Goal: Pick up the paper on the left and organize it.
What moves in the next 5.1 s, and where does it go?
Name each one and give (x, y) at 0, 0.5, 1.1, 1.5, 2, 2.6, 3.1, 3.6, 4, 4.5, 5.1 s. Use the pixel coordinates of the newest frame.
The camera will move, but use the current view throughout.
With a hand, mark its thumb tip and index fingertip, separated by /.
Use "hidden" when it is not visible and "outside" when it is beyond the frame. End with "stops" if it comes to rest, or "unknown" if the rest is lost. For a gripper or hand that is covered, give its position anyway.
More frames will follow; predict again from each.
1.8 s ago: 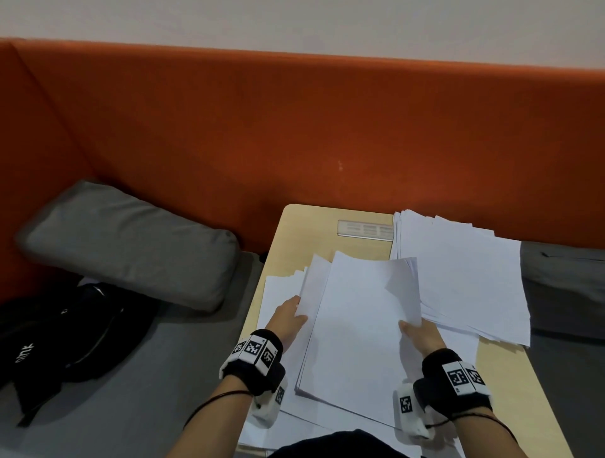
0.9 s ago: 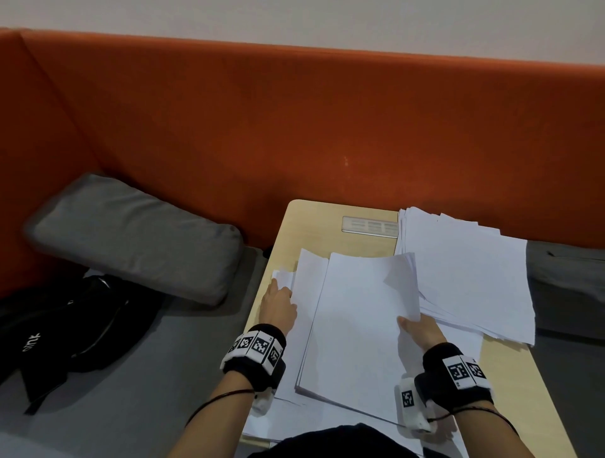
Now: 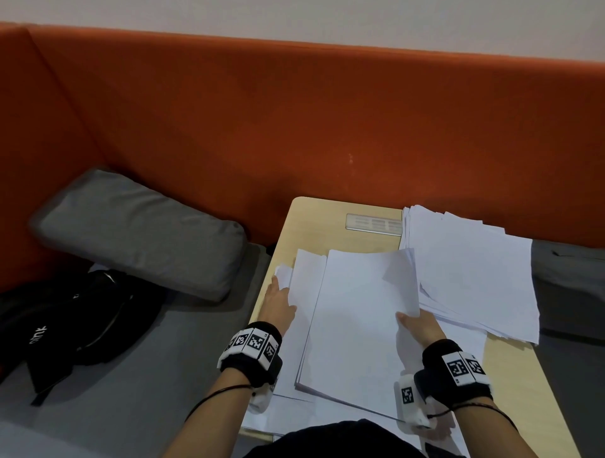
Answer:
stack of white paper sheets: (357, 330) (357, 330) (344, 308) (346, 303) (361, 200) (352, 248) (373, 193) (355, 224) (352, 264) (354, 245) (362, 223)
left hand: (291, 300)/(287, 290) (288, 302)/(286, 287) (289, 271)/(289, 263) (321, 265)/(316, 249) (302, 203)/(297, 174) (312, 232)/(317, 225) (314, 194)/(315, 177) (310, 211)/(316, 205) (318, 246)/(316, 238) (307, 228)/(315, 221) (317, 235)/(320, 226)
right hand: (398, 316)/(402, 319) (397, 315)/(401, 316) (379, 294)/(378, 290) (380, 286)/(379, 281) (389, 242)/(390, 231) (377, 254)/(381, 241) (418, 238)/(409, 211) (392, 240)/(390, 233) (379, 266)/(376, 257) (381, 286)/(380, 292) (383, 262)/(384, 254)

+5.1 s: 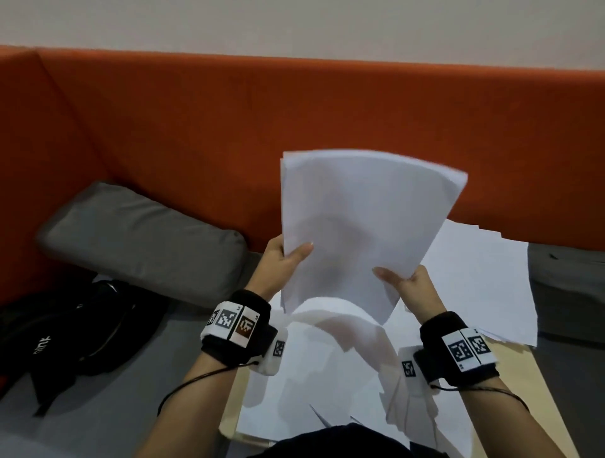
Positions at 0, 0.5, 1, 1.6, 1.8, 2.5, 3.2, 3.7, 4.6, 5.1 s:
stack of white paper sheets: (354, 229) (408, 279) (368, 336) (361, 327) (346, 331) (334, 267) (353, 250) (341, 266) (342, 274) (372, 304)
left hand: (310, 242)/(313, 233) (295, 287)/(290, 276) (306, 310)/(302, 299) (288, 308)/(272, 308) (305, 302)/(300, 309) (284, 271)/(288, 253) (303, 263)/(303, 252) (306, 254)/(304, 247) (303, 251)/(302, 242) (278, 321)/(277, 310)
right hand: (376, 267)/(377, 259) (446, 273)/(443, 273) (411, 320)/(410, 321) (406, 309)/(405, 306) (392, 310)/(391, 302) (384, 265)/(403, 257) (384, 261)/(395, 248) (371, 261)/(374, 243) (371, 268)/(371, 254) (410, 293)/(414, 296)

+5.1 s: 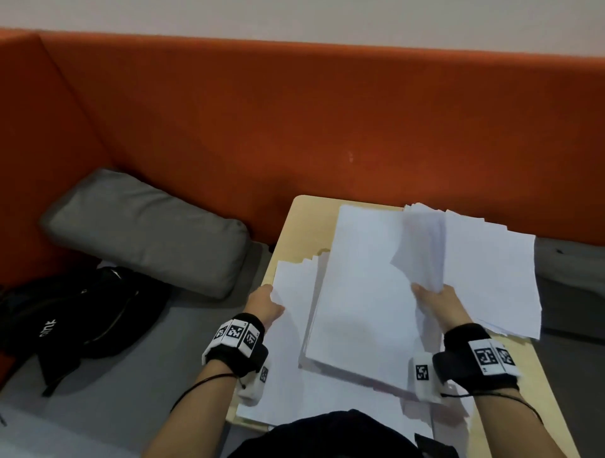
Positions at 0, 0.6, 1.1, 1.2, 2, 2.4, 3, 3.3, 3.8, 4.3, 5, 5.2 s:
stack of white paper sheets: (373, 295) (349, 329) (349, 330) (348, 330) (348, 330) (348, 331) (346, 330) (338, 321) (346, 237) (336, 248) (366, 296) (361, 327)
left hand: (279, 309)/(279, 299) (280, 303)/(278, 296) (288, 307)/(271, 285) (289, 305)/(270, 285) (290, 304)/(277, 296) (289, 303)/(276, 292) (284, 294)/(280, 287) (299, 283)/(303, 267) (297, 231)/(286, 207) (287, 211)/(283, 194) (305, 297)/(289, 283) (299, 296)/(284, 288)
right hand: (413, 285)/(416, 288) (391, 320)/(394, 320) (391, 320)/(393, 320) (390, 319)/(392, 319) (391, 320)/(392, 321) (391, 321)/(393, 320) (385, 319)/(389, 319) (371, 311)/(375, 306) (377, 255)/(378, 246) (381, 235)/(377, 239) (400, 289)/(405, 289) (399, 315)/(405, 317)

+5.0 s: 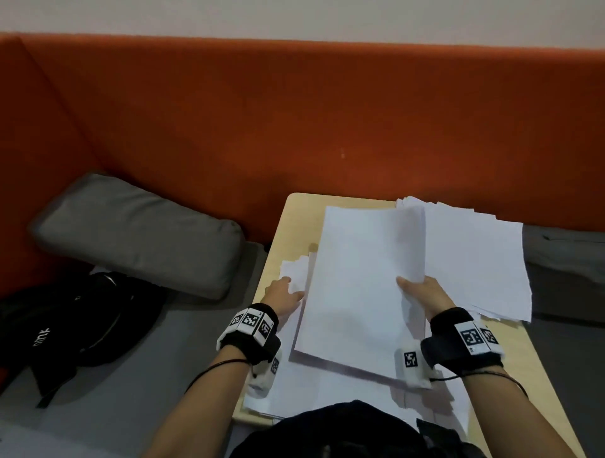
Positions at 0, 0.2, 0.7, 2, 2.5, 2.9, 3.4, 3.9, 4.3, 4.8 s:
stack of white paper sheets: (363, 288) (359, 319) (358, 321) (360, 249) (352, 251) (350, 251) (377, 282) (362, 321) (361, 322) (350, 324)
left hand: (303, 292)/(287, 280) (298, 291)/(282, 284) (288, 286)/(282, 265) (313, 229)/(312, 213) (303, 215)/(299, 203) (299, 207)/(296, 196) (284, 295)/(270, 287) (287, 299)/(285, 289) (297, 300)/(298, 290) (321, 297)/(316, 283)
right hand: (396, 279)/(400, 280) (396, 305)/(402, 307) (396, 309)/(400, 311) (391, 258)/(390, 250) (387, 243)/(388, 239) (384, 240)/(387, 234) (415, 267)/(415, 270) (400, 303)/(405, 305) (399, 305)/(403, 307) (392, 305)/(392, 304)

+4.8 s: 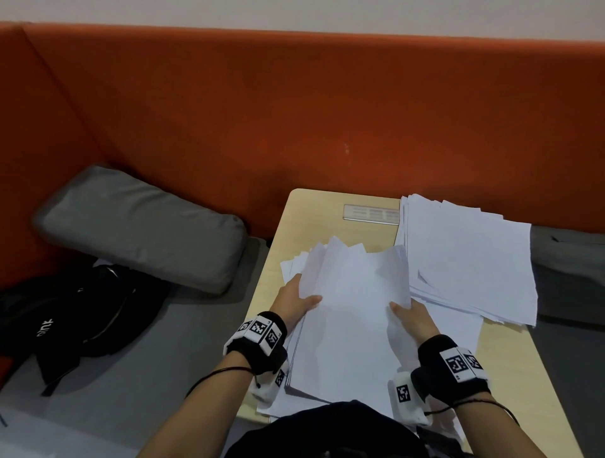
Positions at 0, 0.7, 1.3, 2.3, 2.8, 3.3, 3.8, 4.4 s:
stack of white paper sheets: (350, 323) (363, 276) (353, 250) (368, 266) (356, 322) (356, 323) (356, 323) (372, 295)
left hand: (321, 295)/(316, 281) (325, 259)/(327, 233) (307, 221)/(293, 205) (289, 269)/(288, 262) (290, 295)/(285, 285) (292, 299)/(288, 288) (294, 295)/(293, 284) (284, 271)/(286, 272)
right hand: (393, 305)/(393, 304) (395, 267)/(409, 266) (394, 238)/(393, 235) (403, 261)/(403, 261) (390, 307)/(395, 309) (393, 310)/(396, 313) (393, 309)/(396, 313) (406, 289)/(410, 289)

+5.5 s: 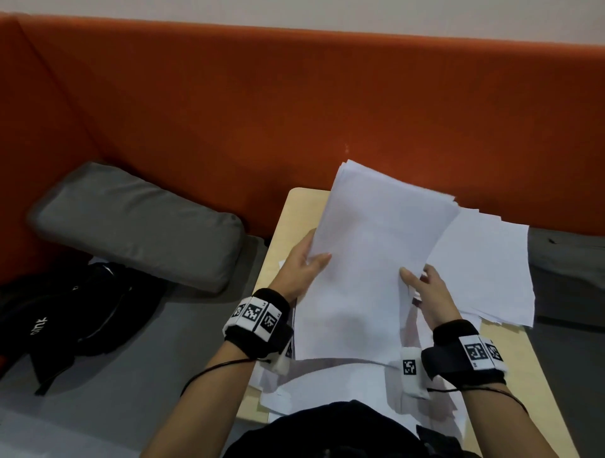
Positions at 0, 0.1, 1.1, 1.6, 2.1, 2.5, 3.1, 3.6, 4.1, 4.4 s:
stack of white paper sheets: (367, 266) (368, 253) (357, 251) (379, 286) (364, 323) (364, 323) (364, 322) (364, 322) (364, 321) (350, 322)
left hand: (331, 253)/(331, 229) (327, 245)/(328, 221) (313, 224)/(305, 206) (299, 288)/(295, 271) (292, 303)/(287, 289) (298, 297)/(295, 280) (303, 300)/(290, 275) (302, 298)/(293, 277) (300, 292)/(299, 284) (313, 281)/(311, 279)
right hand: (399, 267)/(405, 265) (401, 262)/(404, 256) (393, 248)/(393, 242) (417, 274)/(414, 271) (405, 307)/(406, 308) (405, 308)/(406, 311) (405, 308)/(405, 309) (406, 309)/(406, 308) (406, 309)/(406, 309) (392, 311)/(391, 308)

